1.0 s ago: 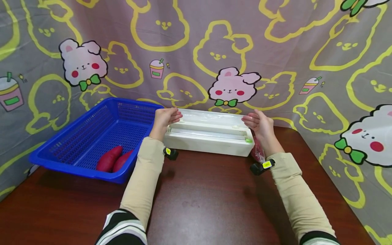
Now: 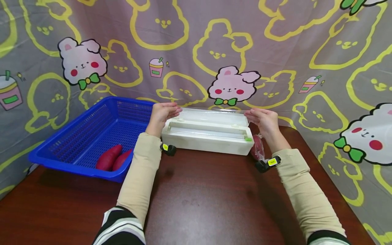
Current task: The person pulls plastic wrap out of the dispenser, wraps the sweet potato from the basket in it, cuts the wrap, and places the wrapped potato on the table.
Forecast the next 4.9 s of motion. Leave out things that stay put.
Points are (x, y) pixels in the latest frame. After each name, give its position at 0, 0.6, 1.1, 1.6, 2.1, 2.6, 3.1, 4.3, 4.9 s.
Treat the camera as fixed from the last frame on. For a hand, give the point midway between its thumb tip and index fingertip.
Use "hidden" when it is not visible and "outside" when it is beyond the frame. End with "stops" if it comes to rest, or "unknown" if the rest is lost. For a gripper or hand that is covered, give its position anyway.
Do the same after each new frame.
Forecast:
clear plastic wrap sheet: (211, 120) (213, 118) (213, 116) (214, 115) (214, 114) (214, 113) (215, 112) (216, 107) (216, 105)
left hand: (177, 105) (177, 102) (177, 99) (177, 96) (179, 93) (179, 91) (179, 89) (179, 82) (179, 79)
right hand: (250, 108) (253, 105) (254, 103) (256, 101) (257, 98) (258, 95) (260, 93) (263, 87) (265, 84)

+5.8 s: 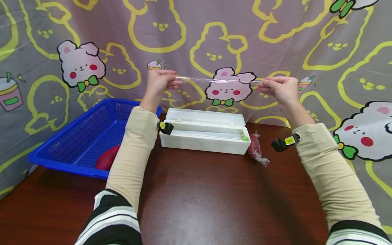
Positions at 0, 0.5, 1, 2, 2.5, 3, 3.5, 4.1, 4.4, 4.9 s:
clear plastic wrap sheet: (214, 102) (214, 101) (213, 102) (212, 122) (212, 156) (207, 171) (205, 173) stops
left hand: (175, 73) (175, 70) (176, 72) (169, 106) (169, 147) (166, 183) (167, 192) (168, 196) (167, 196) (154, 165)
right hand: (263, 79) (264, 75) (267, 77) (267, 131) (256, 164) (245, 189) (242, 196) stops

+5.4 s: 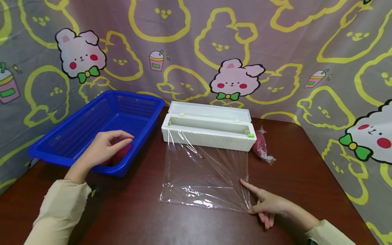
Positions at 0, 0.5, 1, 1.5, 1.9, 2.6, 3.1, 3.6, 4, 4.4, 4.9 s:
red sweet potato: (112, 148) (112, 148) (112, 148) (112, 148) (110, 152) (111, 152) (110, 140) (121, 133) (130, 132) (156, 146) (180, 157)
left hand: (131, 140) (114, 133) (111, 138) (110, 144) (111, 147) (112, 147) (109, 133) (120, 125) (131, 125) (159, 139) (184, 152)

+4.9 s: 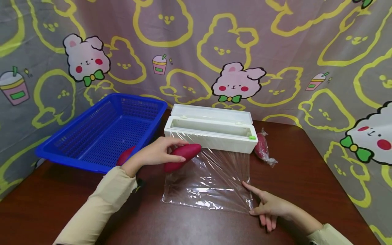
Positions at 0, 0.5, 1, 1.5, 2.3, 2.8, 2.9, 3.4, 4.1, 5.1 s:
clear plastic wrap sheet: (209, 172) (209, 173) (210, 170) (209, 169) (209, 172) (210, 171) (210, 171) (209, 170) (210, 165) (211, 163)
red sweet potato: (183, 157) (202, 170) (209, 180) (208, 181) (208, 186) (208, 186) (208, 186) (208, 186) (210, 178) (208, 178)
left hand: (186, 153) (207, 167) (215, 178) (212, 178) (192, 174) (170, 195) (168, 198) (164, 204) (171, 193) (169, 177)

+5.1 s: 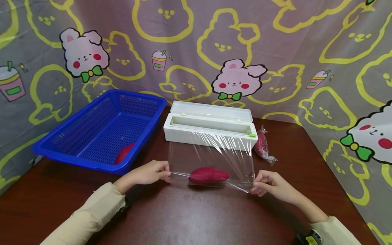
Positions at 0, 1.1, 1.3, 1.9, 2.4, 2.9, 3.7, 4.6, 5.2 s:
clear plastic wrap sheet: (211, 161) (210, 156) (210, 155) (210, 153) (210, 154) (212, 149) (211, 148) (211, 146) (212, 142)
red sweet potato: (208, 176) (208, 169) (207, 168) (208, 164) (210, 165) (213, 159) (211, 153) (211, 150) (212, 141)
left hand: (168, 175) (172, 161) (173, 160) (181, 168) (179, 169) (178, 159) (180, 145) (185, 152) (187, 137)
right hand: (256, 186) (247, 175) (244, 174) (241, 177) (242, 174) (246, 163) (245, 157) (237, 153) (237, 147)

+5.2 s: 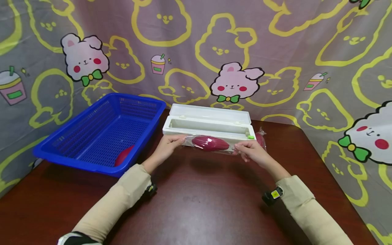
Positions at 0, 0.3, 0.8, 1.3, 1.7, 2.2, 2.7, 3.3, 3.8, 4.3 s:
clear plastic wrap sheet: (209, 143) (208, 143) (208, 147) (207, 149) (206, 150) (207, 151) (209, 153) (222, 154) stops
red sweet potato: (210, 143) (207, 144) (207, 149) (206, 152) (206, 154) (206, 155) (208, 159) (217, 157) stops
left hand: (186, 139) (186, 137) (188, 146) (187, 154) (187, 156) (190, 156) (193, 158) (221, 143) (240, 140) (248, 136)
right hand: (235, 149) (229, 144) (224, 151) (224, 155) (225, 156) (225, 156) (229, 159) (250, 135) (247, 132) (248, 136)

